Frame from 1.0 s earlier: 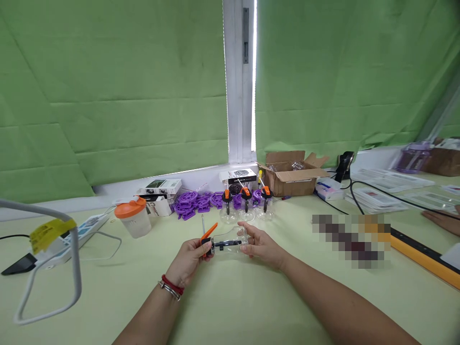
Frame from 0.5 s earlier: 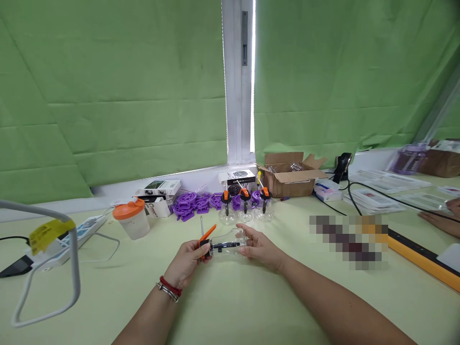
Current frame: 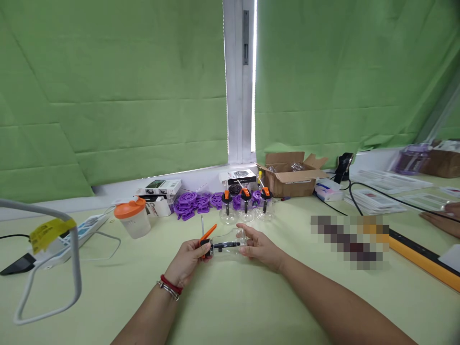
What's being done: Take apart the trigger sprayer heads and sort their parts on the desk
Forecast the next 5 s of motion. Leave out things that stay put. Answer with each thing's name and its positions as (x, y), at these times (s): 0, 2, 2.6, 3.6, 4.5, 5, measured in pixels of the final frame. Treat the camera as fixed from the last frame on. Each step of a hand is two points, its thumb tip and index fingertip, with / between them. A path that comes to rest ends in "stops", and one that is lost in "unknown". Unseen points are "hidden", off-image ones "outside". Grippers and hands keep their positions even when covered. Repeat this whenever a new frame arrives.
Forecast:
clear spray bottle with orange trigger: (224, 246) hidden (282, 205) stops
clear plastic bottle body: (228, 214) (228, 214) (228, 214) (228, 214) (221, 221) (209, 281)
black and orange trigger sprayer head: (227, 196) (227, 196) (227, 196) (227, 196) (219, 202) (200, 238)
black pump tube: (228, 209) (228, 209) (228, 209) (228, 209) (221, 216) (207, 269)
left hand: (213, 244)/(213, 248) (214, 240)/(210, 239) (213, 240)/(210, 240) (209, 256)/(201, 242) (212, 252)/(200, 236) (204, 234)/(204, 230)

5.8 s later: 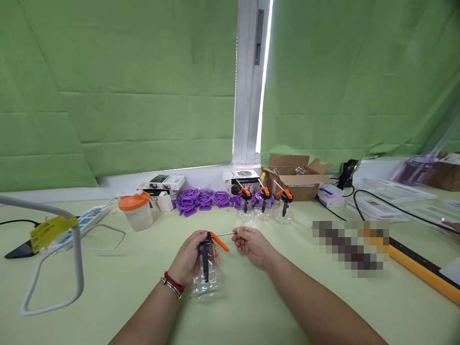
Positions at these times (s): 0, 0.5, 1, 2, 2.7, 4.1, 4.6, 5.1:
clear plastic bottle body: (207, 279) (208, 280) (206, 279) (197, 269) (205, 276) (226, 249) (224, 243) (220, 246)
black and orange trigger sprayer head: (208, 241) (208, 242) (207, 242) (195, 236) (204, 236) (200, 239) (197, 237) (195, 240)
black pump tube: (206, 269) (206, 271) (205, 270) (195, 259) (206, 266) (221, 246) (220, 241) (215, 244)
tiny nozzle tip: (234, 233) (236, 235) (235, 236) (224, 225) hidden (226, 225) stops
left hand: (209, 234)/(211, 237) (210, 235)/(210, 238) (209, 234)/(210, 238) (194, 230)/(199, 235) (201, 229)/(208, 228) (202, 228)/(201, 240) (199, 226)/(201, 240) (198, 225)/(198, 241)
right hand: (235, 228)/(236, 233) (235, 231)/(236, 235) (232, 229)/(235, 236) (225, 226)/(222, 226) (219, 233)/(215, 247) (235, 240)/(228, 233) (229, 258)/(230, 227) (230, 261)/(221, 243)

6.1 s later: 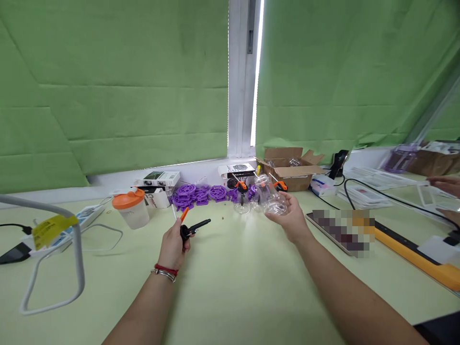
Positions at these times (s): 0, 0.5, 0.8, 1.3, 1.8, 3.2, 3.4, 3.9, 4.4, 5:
clear plastic bottle body: (272, 198) (278, 213) stops
black and orange trigger sprayer head: (184, 230) (187, 230) (192, 233) (205, 230) (211, 224) (212, 223) (212, 223) (211, 228) stops
black pump tube: (202, 223) (207, 227) (213, 232) (223, 235) (225, 243) (223, 248) (223, 248) (220, 246) (218, 245) (217, 244)
left hand: (182, 218)/(187, 228) (186, 219)/(188, 231) (194, 219)/(194, 234) (201, 222)/(204, 227) (221, 240)/(208, 221) (233, 259)/(211, 214) (229, 255)/(212, 216) (222, 248)/(215, 226) stops
right hand: (266, 216)/(278, 195) (274, 226)/(283, 211) (267, 220)/(280, 204) (224, 225)/(224, 241) (224, 232)/(222, 246) (223, 234)/(219, 251) (223, 235)/(218, 252) (218, 243)/(212, 240) stops

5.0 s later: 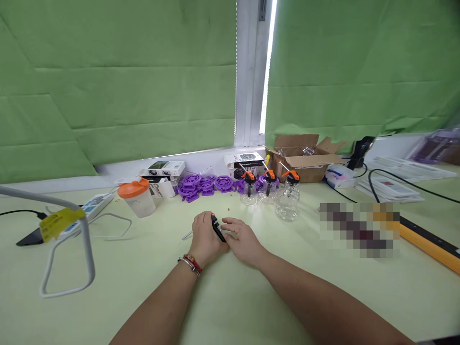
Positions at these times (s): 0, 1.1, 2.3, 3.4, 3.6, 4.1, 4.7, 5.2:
tiny white valve piece: hidden (220, 227) (220, 228) (220, 227) (220, 228) (231, 221) (228, 213) (228, 212)
right hand: (226, 237)/(218, 229) (226, 235)/(218, 232) (223, 231)/(221, 237) (224, 230)/(224, 239) (223, 230)/(221, 236) (232, 223)/(230, 225) (229, 213)/(229, 217) (230, 211)/(226, 212)

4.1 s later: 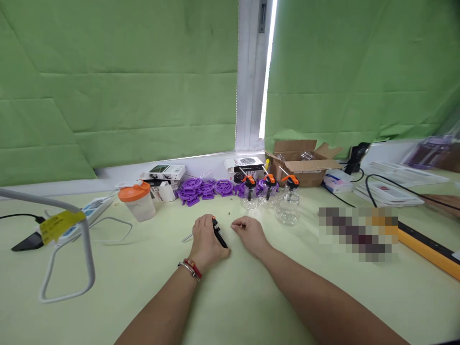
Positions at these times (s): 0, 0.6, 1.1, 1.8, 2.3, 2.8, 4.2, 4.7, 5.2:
black and orange trigger sprayer head: (214, 223) (214, 224) (214, 221) (222, 229) (225, 237) (224, 245) (222, 264) (221, 240) (219, 239)
black pump tube: (222, 241) (222, 242) (222, 242) (224, 257) (228, 252) (220, 222) (228, 241) (240, 231) (236, 235)
tiny white valve piece: (232, 225) (229, 217) stops
left hand: (226, 245)/(218, 221) (227, 249)/(218, 223) (227, 249)/(218, 219) (231, 278)/(224, 215) (230, 263)/(230, 227) (224, 239)/(224, 246) (223, 271)/(234, 223) (236, 249)/(232, 248) (232, 247)/(228, 238)
right hand: (233, 227)/(231, 229) (230, 217)/(230, 221) (231, 215)/(227, 216) (222, 233)/(219, 229) (229, 235)/(229, 236) (226, 235)/(225, 242) (225, 238)/(228, 240) (230, 237)/(232, 237) (231, 238)/(234, 235)

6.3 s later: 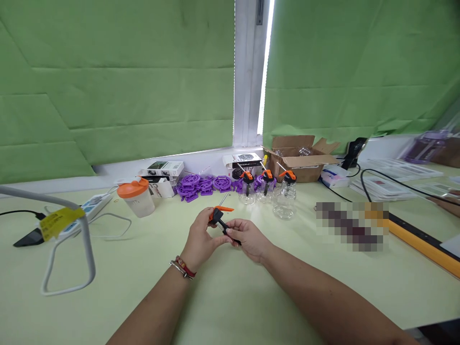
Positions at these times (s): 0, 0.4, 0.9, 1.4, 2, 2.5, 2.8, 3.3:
black and orange trigger sprayer head: (216, 216) (204, 220) (193, 222) (187, 223) stops
black pump tube: (232, 236) (226, 240) (237, 223) (243, 221) (251, 215) (248, 215) (245, 216) (242, 213)
small black plastic cap: hidden (220, 244) (232, 226) (236, 229) (242, 224) stops
left hand: (229, 234)/(219, 212) (218, 223)/(212, 217) (204, 223)/(197, 223) (213, 224)/(211, 214) (230, 229)/(231, 230) (225, 227)/(228, 230) (227, 228)/(230, 227) (223, 234)/(226, 221)
right hand: (225, 231)/(227, 230) (219, 244)/(220, 241) (235, 226)/(229, 222) (236, 225)/(236, 226) (243, 219)/(243, 219) (241, 220)/(242, 218) (239, 221)/(238, 220) (236, 217)/(237, 220)

